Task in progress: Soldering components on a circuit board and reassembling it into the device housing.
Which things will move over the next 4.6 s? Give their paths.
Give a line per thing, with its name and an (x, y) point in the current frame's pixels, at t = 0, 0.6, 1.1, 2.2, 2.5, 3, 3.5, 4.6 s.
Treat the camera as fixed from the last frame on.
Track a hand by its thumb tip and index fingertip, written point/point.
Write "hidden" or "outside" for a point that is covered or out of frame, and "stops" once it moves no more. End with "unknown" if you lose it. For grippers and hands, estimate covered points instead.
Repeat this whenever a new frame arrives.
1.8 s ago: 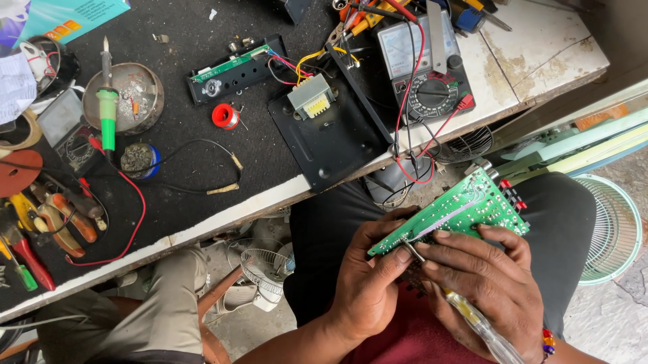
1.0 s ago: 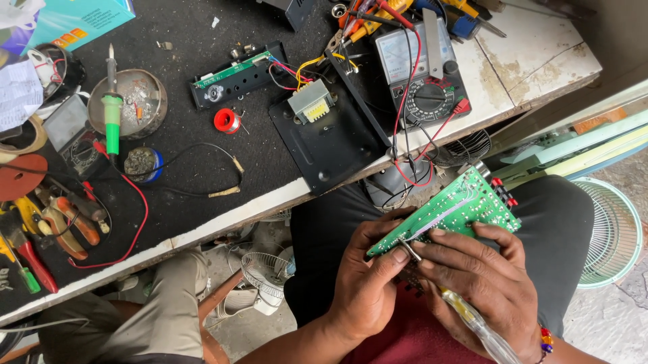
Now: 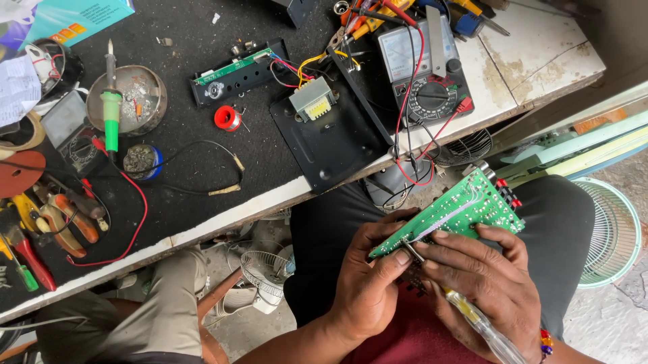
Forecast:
green circuit board: (458, 215) (456, 215) (452, 213) (438, 216) (435, 230) (423, 256) stops
clear and yellow tester screwdriver: (468, 309) (465, 309) (461, 306) (463, 310) (490, 321) (487, 286) (486, 294) (483, 293)
right hand: (426, 284)/(425, 272) (425, 283)/(424, 272) (423, 282)/(418, 269) (420, 285)/(414, 272) (443, 294)/(444, 280) (444, 254)/(446, 247) (442, 264)/(441, 258) (438, 262)/(435, 256)

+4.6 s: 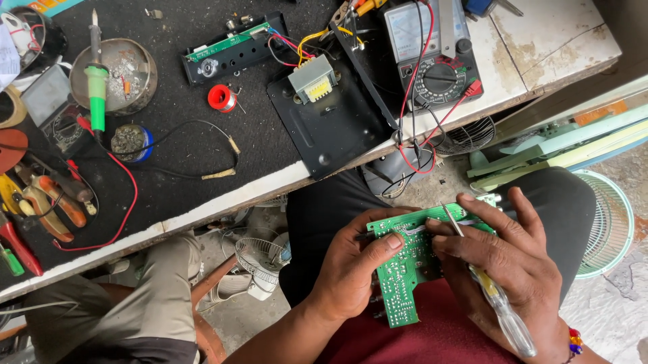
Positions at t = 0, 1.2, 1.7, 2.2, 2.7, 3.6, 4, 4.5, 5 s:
green circuit board: (423, 251) (407, 253) (388, 244) (393, 248) (396, 250) (397, 249) (396, 273) (397, 274) (397, 278)
clear and yellow tester screwdriver: (490, 285) (505, 252) (486, 252) (492, 255) (489, 250) (530, 228) (501, 247) (503, 253) (507, 258)
left hand: (398, 239)/(409, 215) (394, 235)/(392, 206) (378, 228)/(388, 188) (392, 232)/(396, 197) (392, 229)/(399, 190) (401, 227)/(420, 178) (404, 250)/(425, 210) (406, 254)/(427, 215) (412, 259)/(431, 221)
right hand: (442, 253)/(440, 247) (445, 234)/(446, 220) (427, 244)/(433, 228) (431, 247)/(437, 231) (432, 244)/(436, 227) (485, 239)/(488, 220) (450, 260)/(459, 245) (448, 260)/(459, 255) (446, 265)/(462, 260)

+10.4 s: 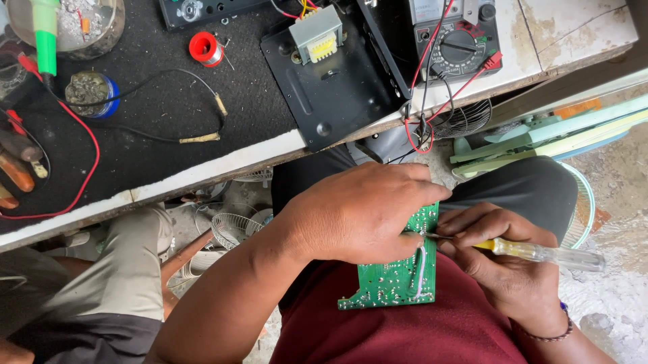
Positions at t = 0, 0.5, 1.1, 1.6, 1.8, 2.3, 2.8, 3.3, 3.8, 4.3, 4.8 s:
green circuit board: (400, 260) (399, 260) (396, 257) (393, 258) (392, 257) (355, 238) (299, 216) (299, 217) (293, 211) (267, 159) (328, 112)
clear and yellow tester screwdriver: (518, 249) (524, 247) (509, 237) (487, 251) (486, 249) (479, 241) (540, 116) outside outside outside outside
left hand: (417, 236)/(446, 197) (415, 238)/(444, 198) (409, 236)/(440, 192) (407, 235)/(438, 191) (407, 233)/(436, 190) (359, 210)/(388, 165) (264, 187)/(271, 154) (261, 198)/(262, 168) (255, 191)/(260, 165) (217, 147)/(219, 112) (258, 89)/(243, 34)
right hand: (447, 251)/(462, 245) (452, 246)/(473, 247) (458, 222)/(451, 208) (424, 228)/(430, 238) (424, 228)/(429, 237) (430, 247)/(418, 220) (470, 135)/(447, 137) outside outside (271, 12)/(285, 4) (393, 144)/(389, 98)

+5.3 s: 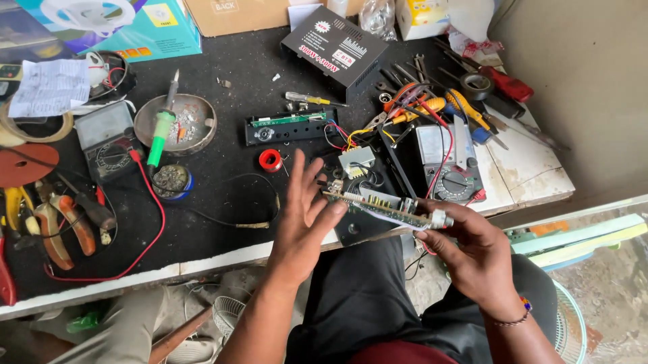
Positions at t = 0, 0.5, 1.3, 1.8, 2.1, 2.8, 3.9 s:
green circuit board: (385, 209) (375, 230) (355, 216) (331, 218) (328, 216) (334, 220) (333, 231)
black metal housing with transformer: (367, 180) (367, 180) (367, 180) (367, 180) (368, 181) (365, 182) (357, 198)
left hand: (337, 208)/(303, 157) (322, 220)/(323, 191) (310, 225)/(316, 196) (304, 219)/(302, 203) (299, 217)/(295, 205) (302, 215)/(305, 205) (305, 224)/(302, 209)
right hand: (425, 239)/(426, 210) (429, 240)/(415, 235) (416, 238)/(414, 213) (418, 231)/(426, 203) (409, 201)/(416, 182) (402, 199)/(412, 184) (398, 231)/(406, 203)

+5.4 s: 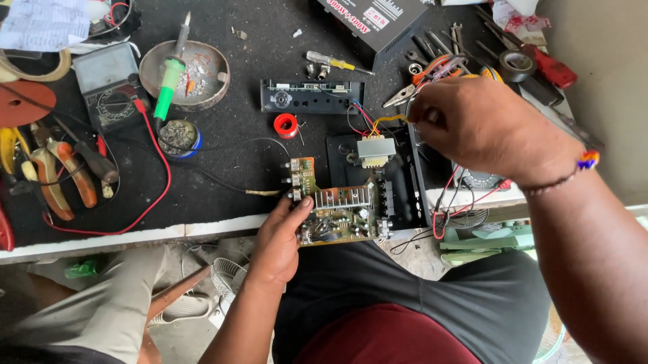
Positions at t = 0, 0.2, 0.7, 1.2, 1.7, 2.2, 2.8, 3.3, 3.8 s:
green circuit board: (339, 207) (342, 202) (349, 198) (354, 190) (361, 190) stops
yellow wires with connector: (393, 118) (386, 119) (381, 131) (393, 143) (387, 135) stops
left hand: (308, 201)/(310, 185) (308, 193)/(313, 177) (321, 192)/(327, 174) (336, 184)/(335, 166) (336, 189)/(332, 158) (326, 186)/(330, 159) stops
right hand: (424, 121)/(415, 119) (410, 125)/(399, 113) (393, 176)/(386, 158) (411, 183)/(407, 166) (406, 176)/(397, 169) (408, 175)/(397, 161) (399, 173)/(390, 167) (394, 175)/(385, 172) (395, 175)/(387, 173)

